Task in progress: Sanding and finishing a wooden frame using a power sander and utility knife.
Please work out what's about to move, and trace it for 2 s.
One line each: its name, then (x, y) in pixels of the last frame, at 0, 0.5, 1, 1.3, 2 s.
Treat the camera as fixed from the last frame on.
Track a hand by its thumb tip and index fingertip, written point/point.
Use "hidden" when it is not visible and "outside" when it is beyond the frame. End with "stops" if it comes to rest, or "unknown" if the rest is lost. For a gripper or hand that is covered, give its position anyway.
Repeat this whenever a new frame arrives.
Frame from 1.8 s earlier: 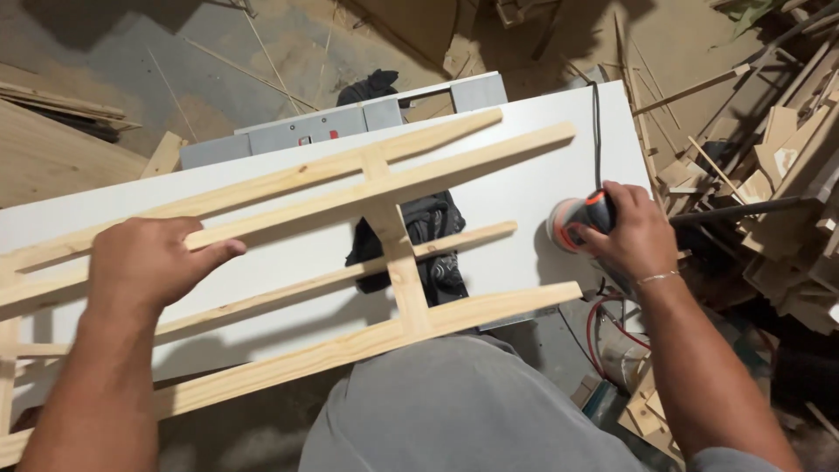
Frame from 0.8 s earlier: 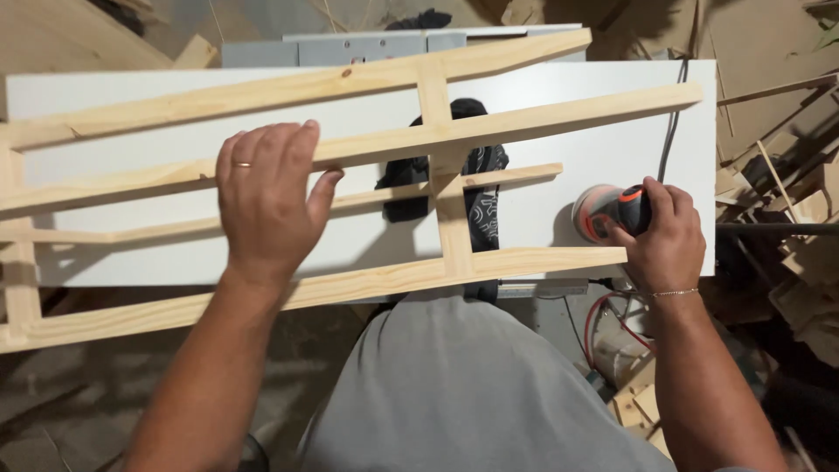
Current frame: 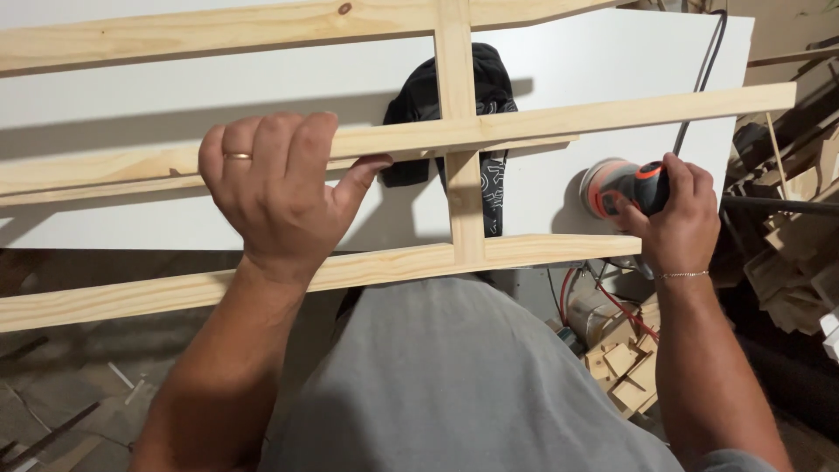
light pine wooden frame: (177, 164) (174, 173) (163, 179) (169, 169) (180, 176)
left hand: (397, 163)/(324, 128) (392, 169)/(323, 140) (393, 162)/(320, 146) (392, 153)/(313, 147) (388, 171)/(327, 143)
right hand: (616, 199)/(667, 157) (622, 193)/(667, 146) (611, 190)/(655, 145) (612, 191)/(652, 144) (464, 311)/(483, 263)

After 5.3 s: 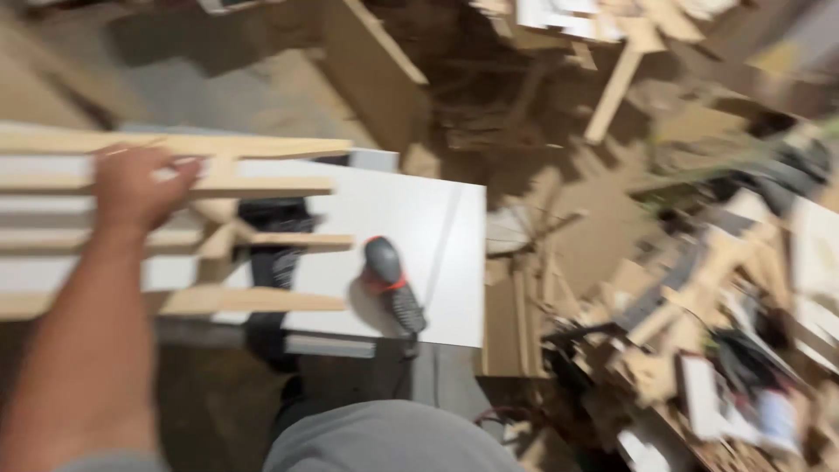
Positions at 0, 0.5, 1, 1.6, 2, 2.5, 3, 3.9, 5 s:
light pine wooden frame: (72, 184) (3, 195) outside outside outside outside outside outside outside
small jar of wood filler: hidden hidden hidden (121, 213) (114, 218) (69, 205) (58, 213) (77, 212) (403, 253)
white jar lid: hidden hidden hidden (118, 190) (125, 204) (44, 191) (29, 204) (23, 199) (404, 264)
left hand: (200, 167)/(177, 174) (192, 164)/(170, 182) (106, 172)/(172, 149) (90, 250)/(92, 167) (39, 228)/(80, 183) outside/(64, 185) outside/(83, 202) outside/(87, 197) (167, 227)/(161, 189)

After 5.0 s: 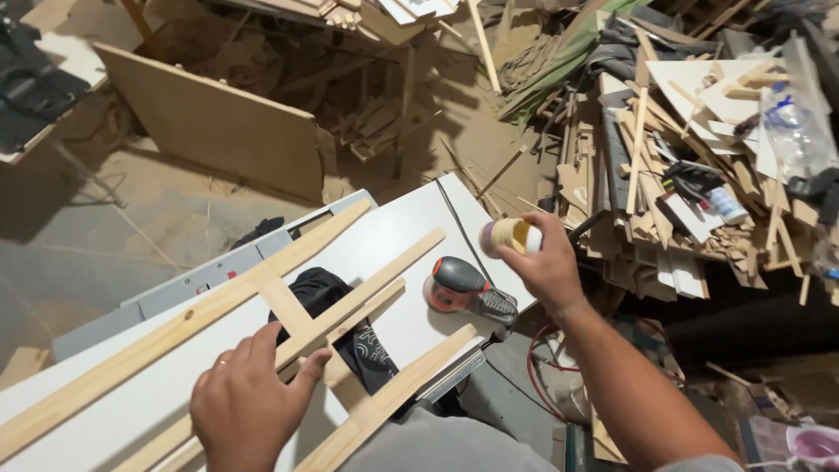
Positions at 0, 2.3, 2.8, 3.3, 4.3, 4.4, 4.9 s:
light pine wooden frame: (177, 435) (150, 442) (163, 444) (156, 441) (236, 381) (238, 381) (238, 392)
white jar lid: (534, 240) (520, 261) stops
left hand: (324, 356)/(273, 332) (232, 342)/(229, 355) (262, 340)/(244, 350) (251, 320)/(226, 333) (267, 362)/(226, 354) (272, 363)/(229, 355) (266, 371)/(233, 364)

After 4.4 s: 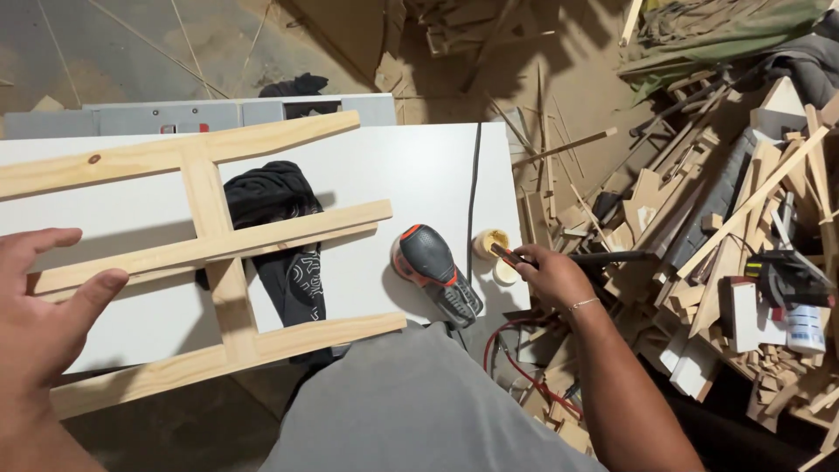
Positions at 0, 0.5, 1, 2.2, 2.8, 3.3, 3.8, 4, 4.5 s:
light pine wooden frame: (66, 277) (64, 287) (65, 292) (68, 297) (69, 296) (70, 296) (69, 291) (72, 286) outside
black and red utility knife: (518, 258) (517, 253) (522, 258) (517, 255) (519, 274) (518, 278) (527, 292) (534, 300) (442, 365)
left hand: (119, 272)/(76, 239) (110, 278)/(79, 250) (110, 283)/(79, 256) (121, 287)/(88, 256) (120, 287)/(89, 256) (122, 285)/(90, 254) (119, 281)/(87, 250) (119, 279)/(89, 254) (69, 272)/(22, 242)
right hand: (520, 266)/(517, 253) (520, 267)/(510, 232) (533, 250)/(516, 246) (526, 255)/(514, 241) (521, 274)/(511, 268) (525, 274)/(510, 268) (527, 276)/(513, 270) (529, 273)/(515, 269) (438, 352)/(429, 325)

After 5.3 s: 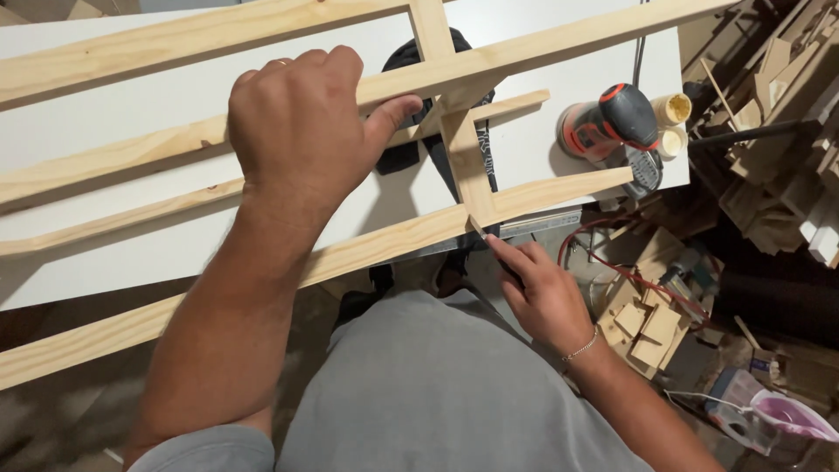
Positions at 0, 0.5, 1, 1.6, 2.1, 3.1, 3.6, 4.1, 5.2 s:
light pine wooden frame: (203, 135) (204, 139) (204, 135) (207, 145) (206, 147) (203, 152) stops
black and red utility knife: (505, 262) (486, 247) (485, 234) (478, 238) (480, 239) (481, 241) (475, 230) (474, 229) (508, 241)
right hand: (506, 278)/(489, 239) (511, 280)/(484, 244) (505, 270)/(481, 233) (498, 267)/(470, 231) (498, 272)/(471, 235) (507, 276)/(477, 237) (496, 259)/(469, 225) (501, 256)/(470, 227) (503, 253)/(475, 237)

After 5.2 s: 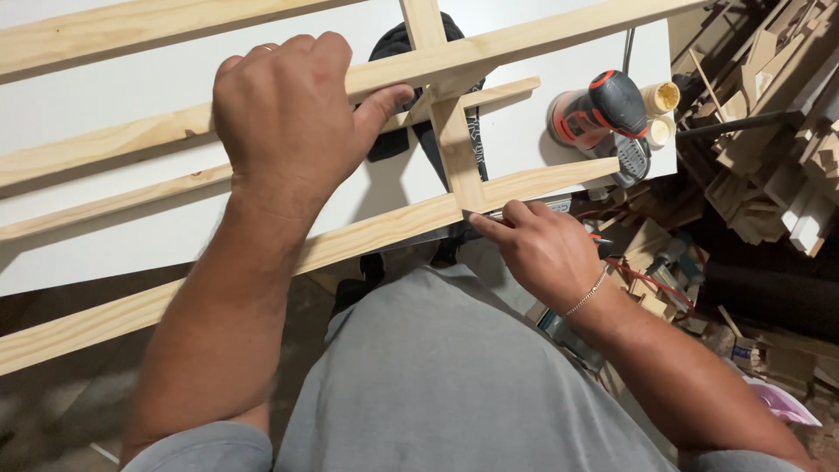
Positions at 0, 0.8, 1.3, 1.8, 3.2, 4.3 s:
black and red utility knife: (505, 224) (503, 214) (506, 215) (505, 214) (512, 204) (518, 204)
right hand: (499, 236)/(472, 220) (495, 223)/(467, 208) (488, 225)/(462, 206) (494, 225)/(463, 204) (516, 213)/(491, 194) (524, 214)/(493, 200)

